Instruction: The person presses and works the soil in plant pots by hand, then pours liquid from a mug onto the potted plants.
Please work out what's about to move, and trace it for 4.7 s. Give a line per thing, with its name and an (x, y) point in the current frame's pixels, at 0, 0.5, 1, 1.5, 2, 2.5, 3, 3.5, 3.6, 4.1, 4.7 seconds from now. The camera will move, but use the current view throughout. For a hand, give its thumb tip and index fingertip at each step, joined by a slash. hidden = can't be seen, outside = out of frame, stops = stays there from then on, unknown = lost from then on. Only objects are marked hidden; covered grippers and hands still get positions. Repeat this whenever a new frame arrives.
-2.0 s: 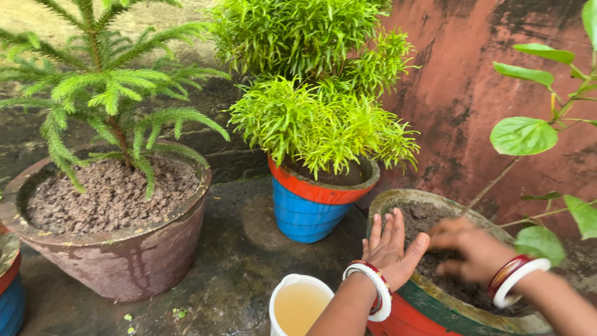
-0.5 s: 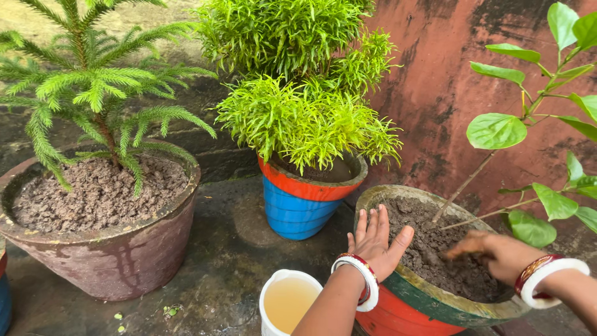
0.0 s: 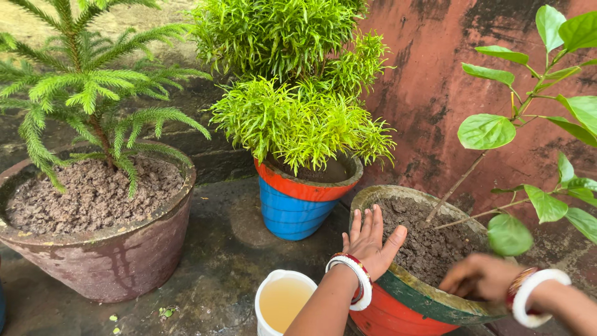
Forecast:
left hand: (405, 230)/(374, 205) (428, 243)/(388, 203) (448, 263)/(413, 215) (446, 264)/(412, 216) (446, 263)/(411, 215) (447, 263)/(411, 215) (448, 262)/(411, 214) (445, 261)/(409, 214) stops
right hand: (468, 297)/(435, 292) (460, 272)/(426, 251) (479, 273)/(456, 270) (476, 275)/(471, 251) (462, 271)/(461, 249) (448, 239)/(457, 236) (446, 231)/(449, 228) (462, 241)/(455, 216) (471, 240)/(460, 210) (468, 252)/(458, 223) (456, 265)/(462, 235)

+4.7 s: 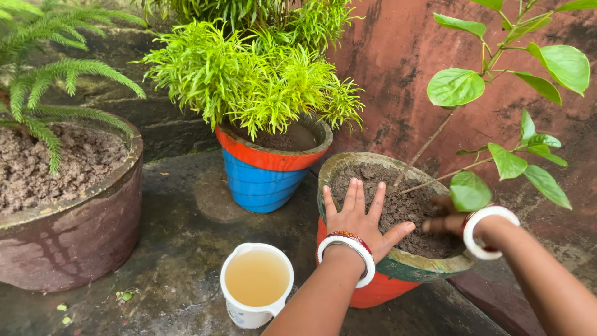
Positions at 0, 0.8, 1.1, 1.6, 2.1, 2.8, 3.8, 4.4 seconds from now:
left hand: (414, 227)/(381, 181) (419, 227)/(384, 181) (417, 222)/(384, 178) (398, 192)/(366, 163) (384, 192)/(354, 167) (376, 188)/(348, 166) (375, 184)/(345, 163) (375, 185)/(345, 163)
right hand: (428, 230)/(435, 201) (426, 227)/(426, 209) (442, 229)/(429, 217) (399, 247)/(377, 241) (372, 225)/(355, 200) (358, 206)/(346, 184) (362, 175)/(357, 164) (384, 175)/(385, 164)

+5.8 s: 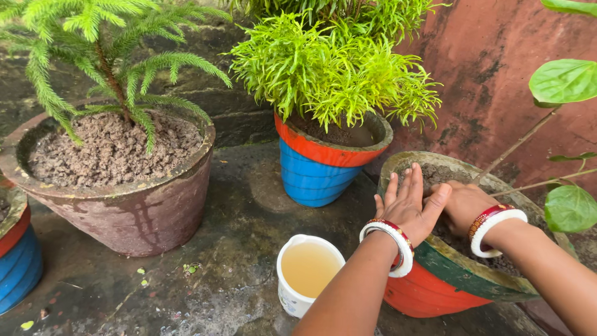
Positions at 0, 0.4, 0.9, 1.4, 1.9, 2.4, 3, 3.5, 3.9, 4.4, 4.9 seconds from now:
left hand: (449, 190)/(412, 163) (448, 189)/(410, 164) (448, 190)/(411, 164) (447, 190)/(411, 165) (447, 191)/(411, 164) (448, 191)/(412, 166) (451, 194)/(414, 167) (496, 219)/(449, 170) (499, 222)/(453, 173) (495, 219)/(449, 171) (497, 220)/(447, 175)
right hand: (447, 217)/(426, 192) (467, 195)/(448, 180) (470, 185)/(466, 176) (485, 179)/(477, 167) (488, 173)/(486, 162) (493, 177)/(484, 164) (511, 192)/(491, 182) (511, 251)/(498, 253) (518, 250)/(480, 246) (477, 256)/(468, 258) (522, 248)/(488, 243)

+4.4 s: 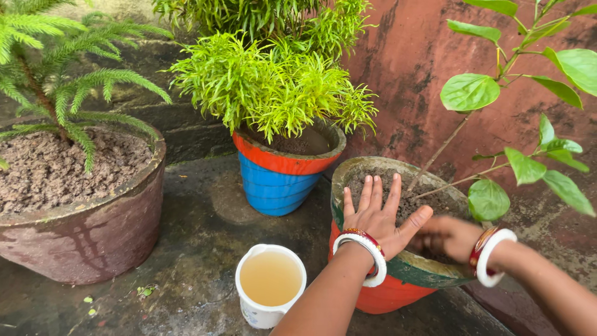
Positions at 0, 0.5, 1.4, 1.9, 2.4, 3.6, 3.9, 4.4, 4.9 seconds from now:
left hand: (429, 215)/(393, 173) (431, 215)/(392, 177) (420, 192)/(381, 170) (425, 198)/(384, 172) (391, 177)/(368, 173) (415, 224)/(372, 179) (418, 221)/(375, 175) (422, 200)/(387, 165) (377, 187)/(347, 160)
right hand: (425, 251)/(418, 253) (461, 240)/(434, 237) (456, 256)/(427, 256) (449, 243)/(441, 219) (445, 229)/(439, 211) (418, 194)/(408, 180) (447, 194)/(434, 187) (441, 221)/(444, 216) (364, 226)/(362, 216)

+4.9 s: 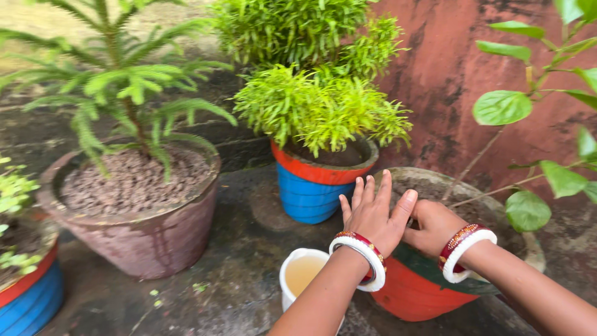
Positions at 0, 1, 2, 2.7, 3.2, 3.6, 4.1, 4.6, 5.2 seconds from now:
white plastic mug with blue flowers: (302, 280) (302, 280) (302, 280) (302, 280) (302, 280) (302, 280) (335, 288) (321, 268) (377, 183)
left hand: (413, 196)/(382, 171) (327, 222)/(317, 219) (316, 222)/(310, 222) (317, 273)/(318, 265) (331, 283)/(330, 279) (335, 278)/(335, 273) (321, 287)/(316, 261) (318, 250)/(300, 208) (387, 204)/(370, 146)
right hand: (400, 233)/(398, 224) (316, 288)/(319, 276) (306, 288)/(306, 269) (345, 268)/(339, 264) (347, 275)/(349, 272) (348, 271)/(343, 246) (347, 280)/(339, 265) (343, 255)/(340, 246) (417, 166)/(406, 156)

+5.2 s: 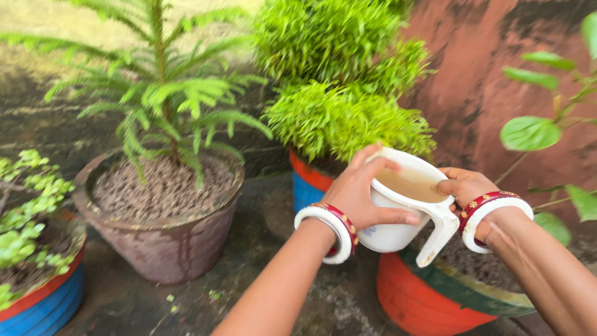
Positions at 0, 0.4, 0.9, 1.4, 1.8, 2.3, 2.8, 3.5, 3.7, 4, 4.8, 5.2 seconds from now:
white plastic mug with blue flowers: (399, 203) outside hidden outside outside outside outside outside outside outside outside outside
left hand: (414, 225)/(397, 169) (492, 192)/(456, 168) (582, 83)/(537, 60) outside/(579, 8) outside outside outside (523, 35)/(529, 43) (531, 56)/(537, 57) (546, 67)/(554, 68) (554, 75)/(549, 74) outside
right hand: (435, 188)/(424, 177) (491, 171)/(477, 164) (596, 67)/(571, 88) (540, 78)/(538, 88) (539, 79)/(537, 89) (568, 56)/(551, 83) outside outside outside outside outside outside

